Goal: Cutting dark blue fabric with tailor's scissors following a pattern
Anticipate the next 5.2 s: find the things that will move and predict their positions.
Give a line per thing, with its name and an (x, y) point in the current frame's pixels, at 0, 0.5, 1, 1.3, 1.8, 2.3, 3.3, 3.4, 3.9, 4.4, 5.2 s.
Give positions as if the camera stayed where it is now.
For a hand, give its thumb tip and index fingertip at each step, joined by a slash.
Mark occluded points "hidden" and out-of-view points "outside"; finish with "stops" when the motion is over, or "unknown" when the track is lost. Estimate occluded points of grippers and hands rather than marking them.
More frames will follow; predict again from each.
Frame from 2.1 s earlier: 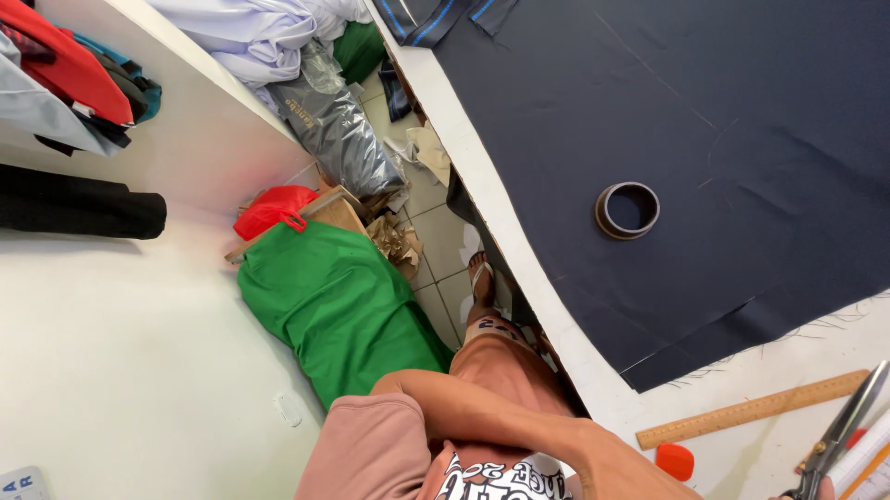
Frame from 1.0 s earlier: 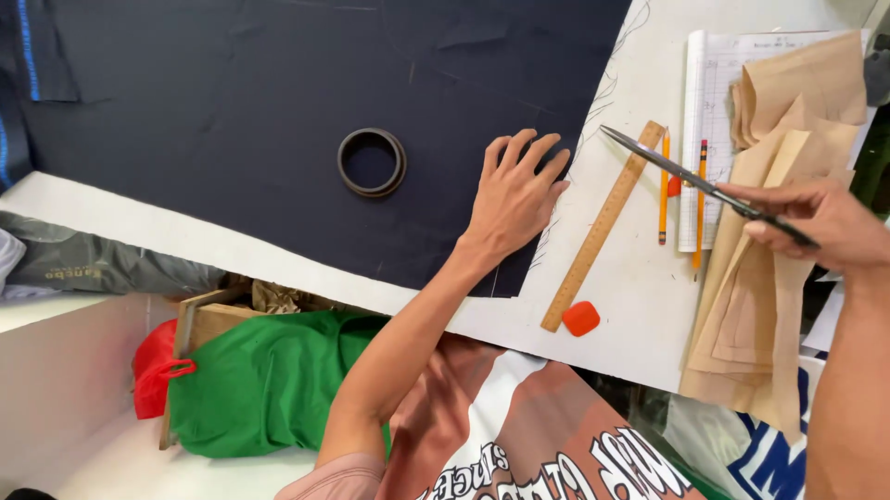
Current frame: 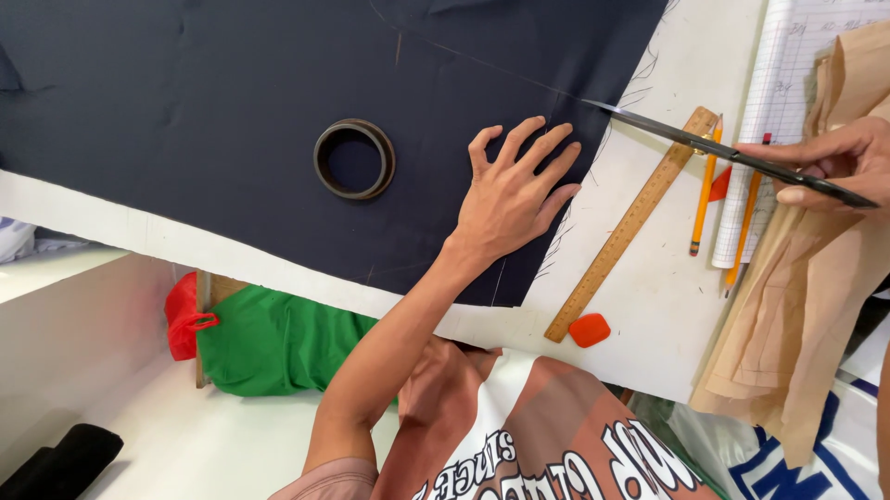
black-handled tailor's scissors: (723, 151) (718, 153) (708, 149) (705, 149) (695, 144) (690, 142) (673, 134) (672, 134) (659, 129) (645, 124) (604, 109)
right hand: (777, 201)/(742, 151) (780, 208)/(740, 155) (773, 200)/(727, 151) (774, 201)/(732, 153) (769, 195)/(724, 146) (760, 192)/(715, 139) (738, 186)/(697, 133) (741, 190)/(696, 134) (727, 181)/(685, 132) (715, 177)/(671, 124) (665, 166)/(621, 104)

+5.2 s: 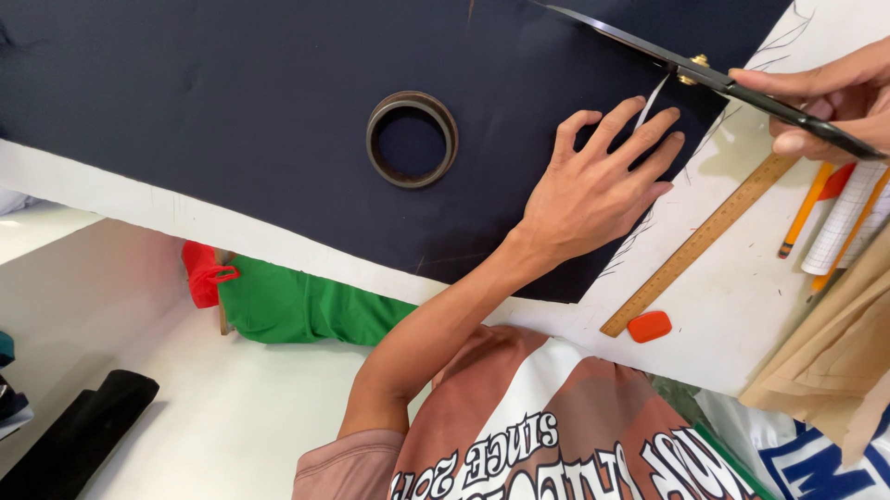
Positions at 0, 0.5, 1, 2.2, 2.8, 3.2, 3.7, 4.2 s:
black-handled tailor's scissors: (709, 76) (694, 71) (686, 61) (659, 61) (644, 59) (632, 62) (602, 82) (589, 101)
left hand: (667, 176)/(672, 139) (669, 175)/(674, 138) (669, 174)/(677, 136) (488, 86)/(461, 34) (480, 80)/(458, 36) (476, 80)/(458, 39) (479, 92)/(457, 42) (476, 93)/(457, 37)
right hand: (778, 153)/(732, 70) (755, 142)/(718, 64) (750, 132)/(708, 57) (735, 136)/(674, 58) (717, 144)/(667, 53) (691, 147)/(649, 58) (639, 162)/(630, 84) (615, 188)/(618, 112)

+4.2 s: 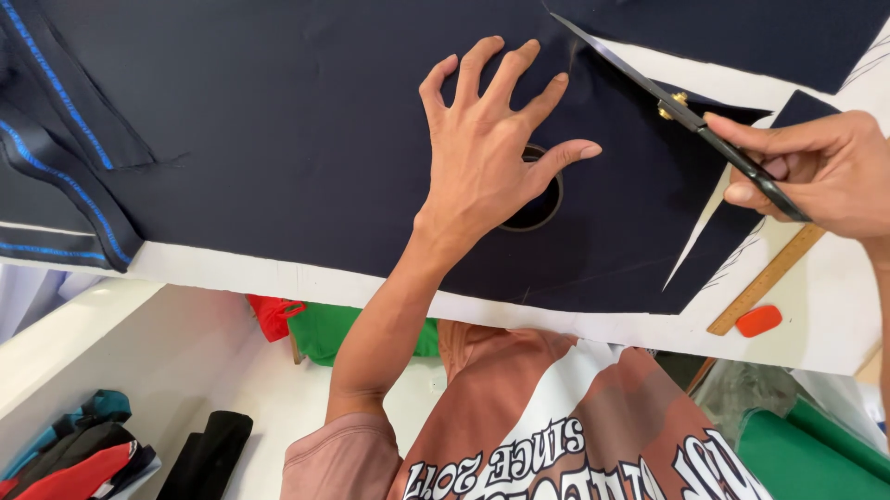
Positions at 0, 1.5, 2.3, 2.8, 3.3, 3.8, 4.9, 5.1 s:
black-handled tailor's scissors: (684, 115) (627, 150) (603, 153) (588, 150) (579, 146) (570, 140) (554, 126) (576, 185)
left hand: (599, 141)/(561, 86) (571, 178)/(554, 85) (550, 169)/(535, 77) (538, 166)/(531, 74) (534, 159)/(529, 83) (535, 155)/(527, 90) stops
right hand: (725, 197)/(716, 122) (636, 240)/(648, 164) (607, 240)/(624, 169) (589, 233)/(607, 168) (578, 231)/(595, 164) (565, 224)/(583, 159) (540, 205)/(566, 140) (560, 282)/(590, 211)

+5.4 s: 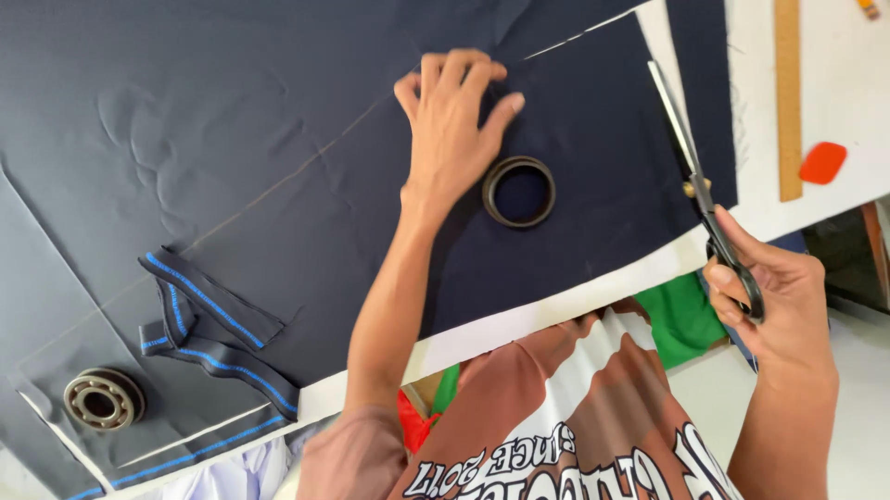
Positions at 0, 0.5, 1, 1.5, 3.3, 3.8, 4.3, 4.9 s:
black-handled tailor's scissors: (699, 190) (844, 229) outside (863, 7) hidden outside outside outside
plain dark blue fabric offcut: (705, 97) (705, 97) (720, 98) (649, 349) (519, 343) hidden hidden hidden
dark fabric strips with bright blue stripe: (209, 331) (209, 331) (209, 331) (209, 331) hidden hidden outside outside
left hand: (518, 98)/(503, 78) (625, 30)/(625, 8) (744, 148)/(743, 125) (673, 355)/(635, 343) unknown
right hand: (715, 271)/(723, 210) (825, 297)/(854, 250) outside outside/(887, 13) unknown

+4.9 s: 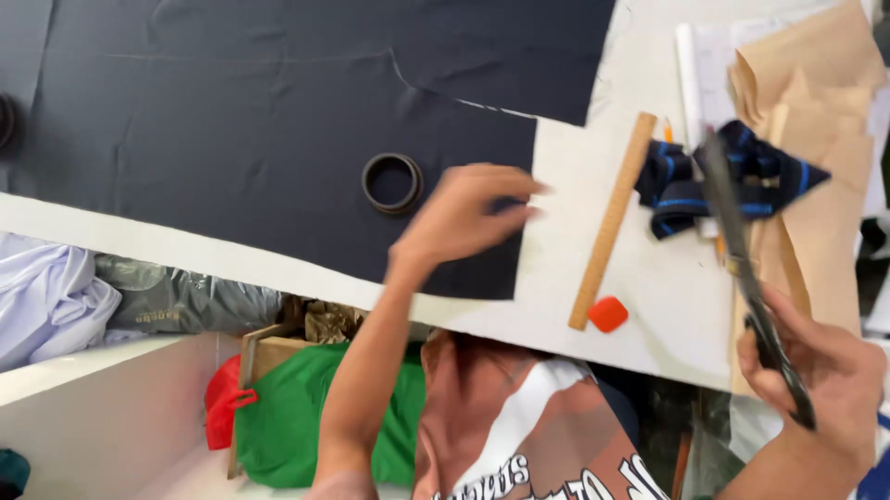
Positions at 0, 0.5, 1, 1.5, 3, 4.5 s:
black-handled tailor's scissors: (744, 271) (490, 88) (486, 65) (495, 57) (482, 64) (430, 61)
left hand: (538, 211)/(547, 192) (231, 195)/(225, 193) (231, 220)/(189, 214) (251, 224)/(198, 217) stops
right hand: (750, 374)/(774, 289) (529, 116)/(511, 89) (532, 74)/(504, 56) (554, 57)/(505, 50) (540, 63)/(494, 56) (480, 65)/(441, 55)

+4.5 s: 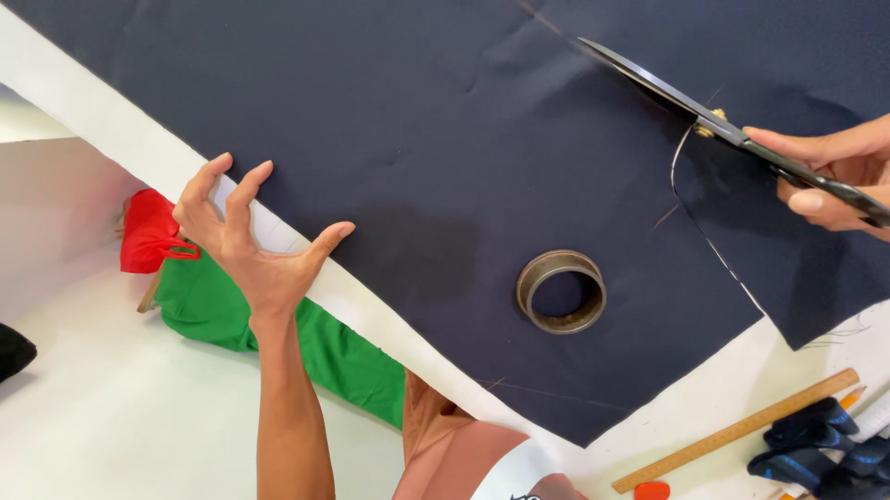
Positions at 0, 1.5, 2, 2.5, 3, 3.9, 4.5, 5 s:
black-handled tailor's scissors: (723, 128) (646, 87) (623, 61) (589, 42) (566, 17) outside outside outside
left hand: (355, 216)/(271, 168) (352, 214)/(269, 163) (349, 210)/(269, 166) (345, 211)/(266, 167) (340, 211)/(263, 168) (335, 209)/(261, 168) (330, 204)/(262, 163) (324, 201)/(260, 161)
right hand: (793, 212)/(745, 133) (701, 171)/(675, 92) (686, 146)/(653, 66) (648, 125)/(620, 52) (621, 100)/(596, 25) (583, 67)/outside (550, 29)/outside outside

